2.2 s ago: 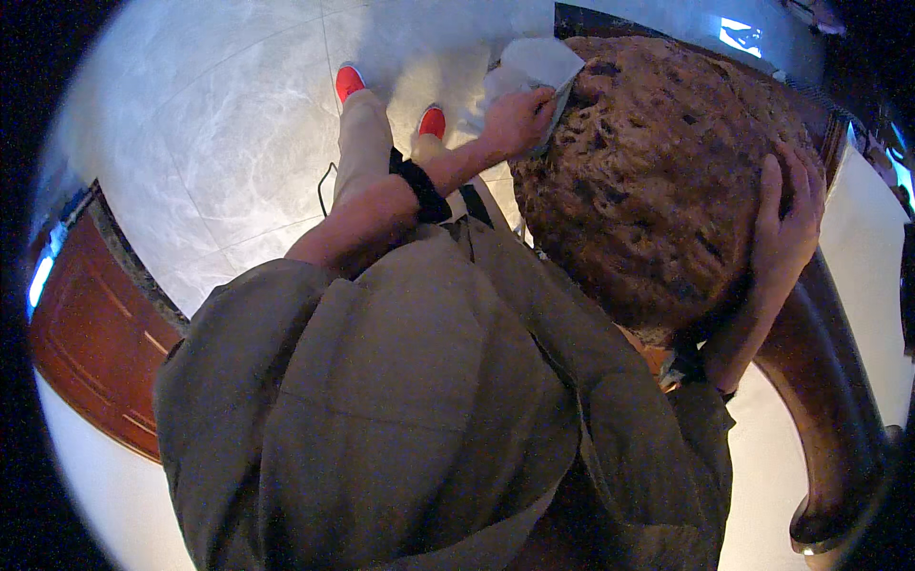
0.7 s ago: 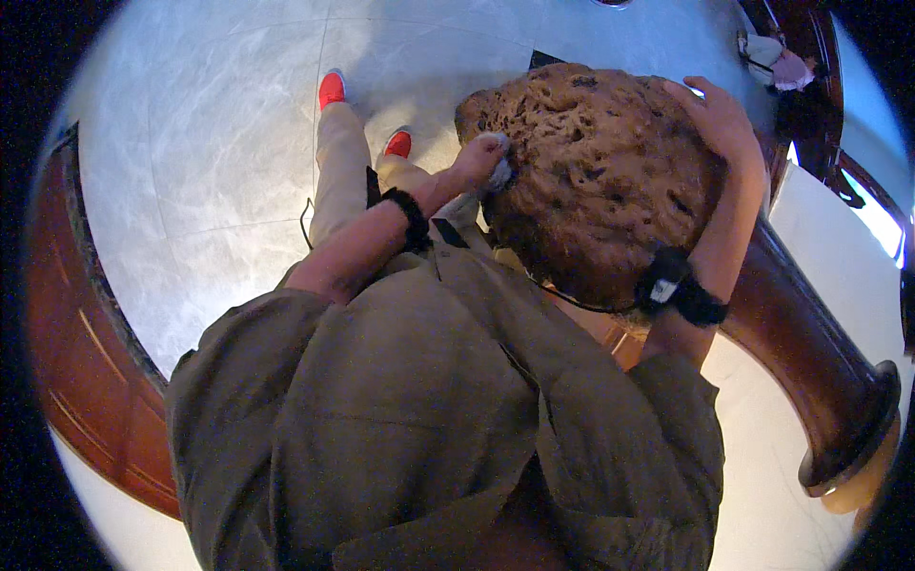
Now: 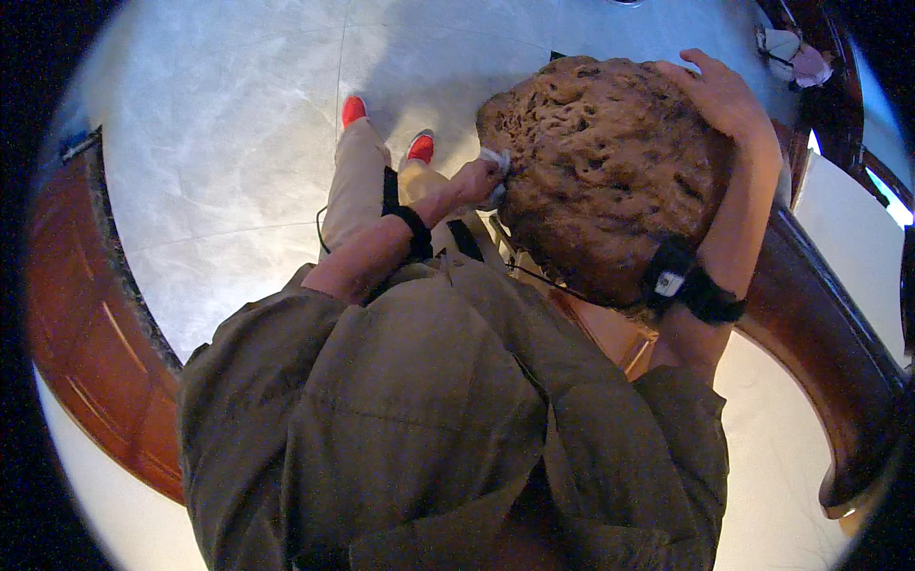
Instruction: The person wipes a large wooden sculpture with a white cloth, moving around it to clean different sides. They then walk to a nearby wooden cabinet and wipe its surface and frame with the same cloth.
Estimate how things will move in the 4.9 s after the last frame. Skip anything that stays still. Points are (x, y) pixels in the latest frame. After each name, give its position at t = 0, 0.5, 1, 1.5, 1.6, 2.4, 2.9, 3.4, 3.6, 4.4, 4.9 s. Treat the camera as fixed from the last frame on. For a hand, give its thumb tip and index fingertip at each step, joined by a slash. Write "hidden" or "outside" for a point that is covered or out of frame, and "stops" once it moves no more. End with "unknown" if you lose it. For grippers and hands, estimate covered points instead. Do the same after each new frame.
white cloth: (496, 171) (522, 135) (540, 107) (525, 134) (520, 141) (479, 110) (482, 149) (485, 186) (481, 191) (507, 259) (531, 277)
left hand: (501, 175)/(494, 177) (537, 131)/(531, 114) (550, 149)/(569, 148) (559, 107)/(572, 93) (539, 120)/(550, 106) (558, 134)/(557, 115) (524, 145)/(520, 139) (524, 160)/(521, 155) (524, 165)/(522, 159) (504, 218)/(507, 208) (559, 259)/(572, 249)
right hand: (660, 69)/(687, 54) (663, 67)/(685, 54) (652, 67)/(674, 59) (635, 54)/(654, 39) (628, 53)/(650, 41) (639, 50)/(655, 45) (621, 34)/(640, 30) (623, 35)/(641, 29) (626, 36)/(643, 31) (636, 10)/outside (513, 307)/(584, 242)

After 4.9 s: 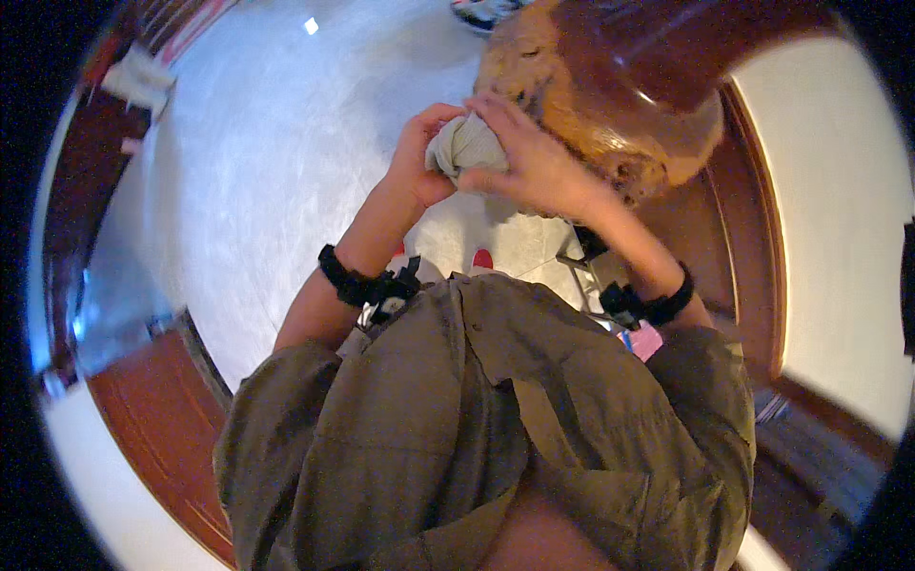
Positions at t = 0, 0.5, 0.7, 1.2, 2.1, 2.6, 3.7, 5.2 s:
white cloth: (466, 147) (592, 267) (584, 270) (520, 210) (511, 205) (512, 202) (526, 207) (517, 279)
left hand: (466, 118)/(486, 117) (613, 79)/(624, 76) (657, 140)/(669, 118) (625, 151)/(664, 136) (630, 163)/(666, 148) (632, 165)/(668, 148) (623, 156)/(661, 141) (637, 164)/(670, 147)
right hand: (464, 170)/(476, 101) (614, 269)/(622, 249) (607, 279)/(604, 266) (548, 209)/(554, 210) (526, 203)/(534, 206) (532, 201)/(541, 217) (543, 206)/(547, 210) (552, 279)/(542, 265)

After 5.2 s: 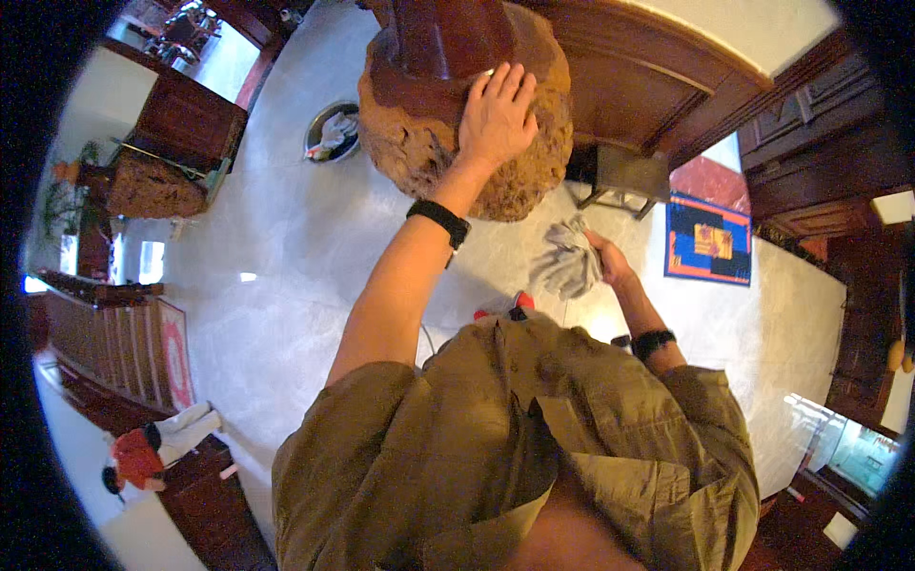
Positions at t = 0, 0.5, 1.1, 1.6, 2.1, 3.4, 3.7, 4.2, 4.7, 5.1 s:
white cloth: (569, 257) (605, 252) (571, 49) (541, 77) (545, 38) (563, 128) (589, 160) (594, 152) (581, 162) (567, 155)
left hand: (531, 110)/(530, 76) (531, 111)/(531, 77) (518, 115)/(518, 91) (506, 118)/(503, 95) (502, 114)/(503, 87) (503, 112)/(503, 86) stops
right hand: (586, 230)/(571, 230) (638, 229)/(614, 221) (602, 38)/(583, 35) (548, 87)/(549, 82) (548, 47)/(552, 44) (550, 146)/(561, 133) (596, 148)/(599, 150) (609, 120)/(600, 130) (587, 140)/(576, 134) (552, 142)/(565, 117)

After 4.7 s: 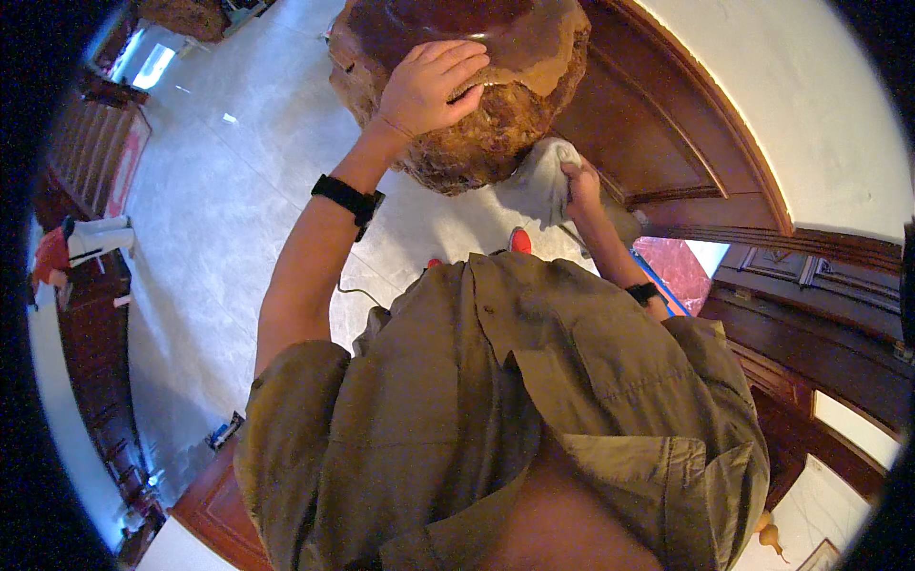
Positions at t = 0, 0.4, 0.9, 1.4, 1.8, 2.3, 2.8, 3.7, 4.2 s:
white cloth: (543, 180) (532, 165) (527, 168) (528, 211) (522, 166) (516, 175) (513, 171) (550, 146) (521, 125)
left hand: (475, 84)/(486, 59) (475, 86)/(489, 58) (474, 88)/(487, 61) (470, 84)/(481, 60) (469, 86)/(483, 59) (472, 83)/(484, 59) (468, 86)/(482, 61) (565, 34)/(563, 5) (580, 37)/(580, 4)
right hand: (562, 163)/(557, 151) (524, 144)/(555, 128) (515, 148)/(552, 128) (528, 178)/(533, 180) (519, 143)/(542, 141) (513, 141)/(543, 138) (512, 141)/(541, 139) (549, 126)/(553, 131) (524, 114)/(544, 109)

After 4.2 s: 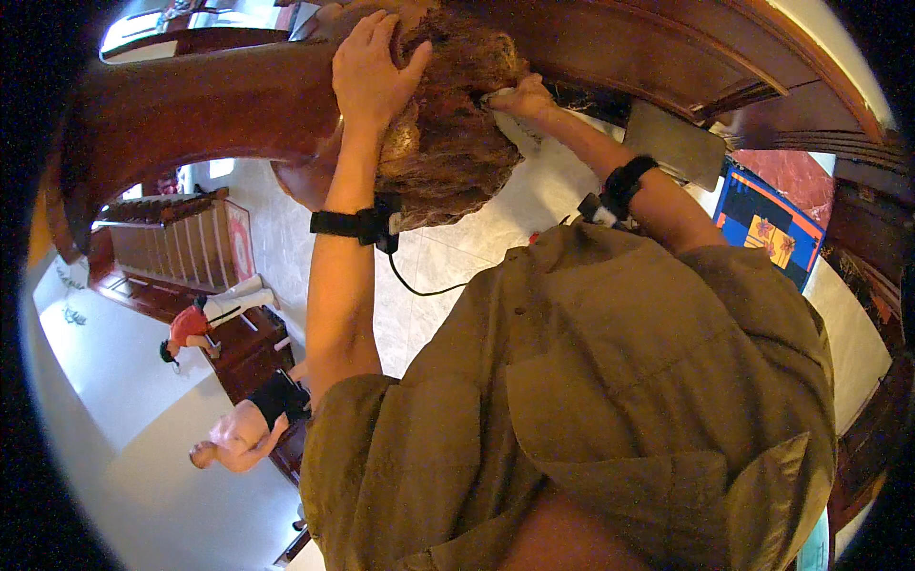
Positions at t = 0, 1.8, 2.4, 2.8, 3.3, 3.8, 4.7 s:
white cloth: (508, 111) (524, 82) (534, 98) (584, 108) (566, 96) (533, 78) (526, 88)
left hand: (426, 43)/(394, 13) (433, 42)/(397, 12) (437, 39)/(399, 8) (437, 42)/(402, 13) (443, 50)/(413, 20) (438, 52)/(406, 21) (429, 50)/(401, 19)
right hand: (501, 100)/(523, 79) (490, 66)/(511, 50) (508, 56)/(505, 46) (532, 64)/(543, 53) (550, 59)/(556, 68) (537, 91)/(534, 77) (519, 95)/(523, 69)

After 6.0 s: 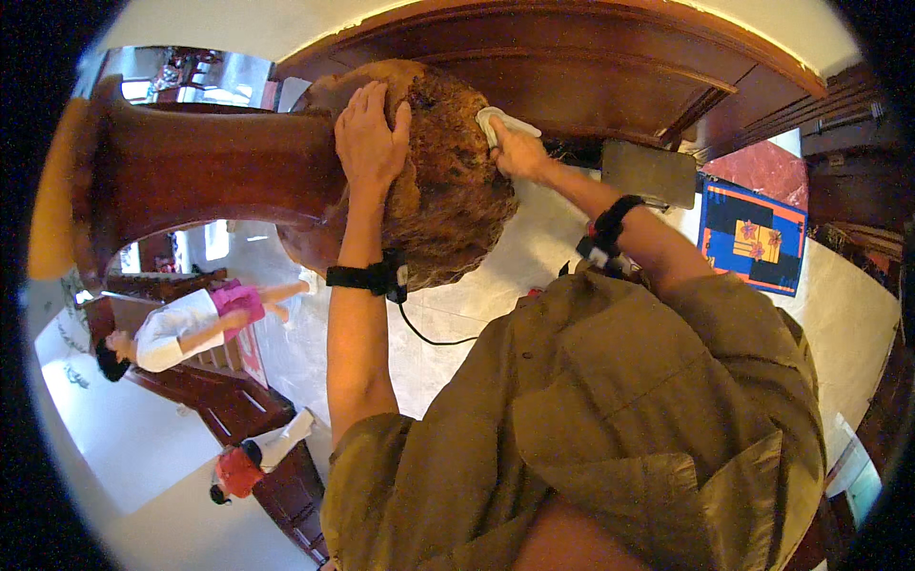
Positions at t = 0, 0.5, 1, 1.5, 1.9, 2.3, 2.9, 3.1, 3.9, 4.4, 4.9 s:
white cloth: (497, 126) (512, 132) (503, 138) (501, 117) (505, 114) (468, 92) (487, 116) (454, 124) (488, 106) (509, 122) (363, 73)
left hand: (403, 106)/(381, 86) (405, 106)/(379, 86) (410, 102)/(380, 82) (411, 109)/(378, 90) (415, 110)/(382, 88) (411, 112)/(382, 90) (401, 110)/(377, 91) (399, 109)/(376, 91) (402, 104)/(366, 87) (398, 106)/(368, 89) (395, 111)/(360, 93)
right hand: (496, 156)/(495, 132) (504, 131)/(498, 117) (498, 136)/(493, 118) (508, 130)/(499, 111) (495, 114)/(498, 109) (439, 142)/(439, 132) (469, 143)/(472, 134) (449, 149)/(450, 139) (434, 61)/(434, 83) (451, 81)/(447, 96) (369, 87)/(358, 83)

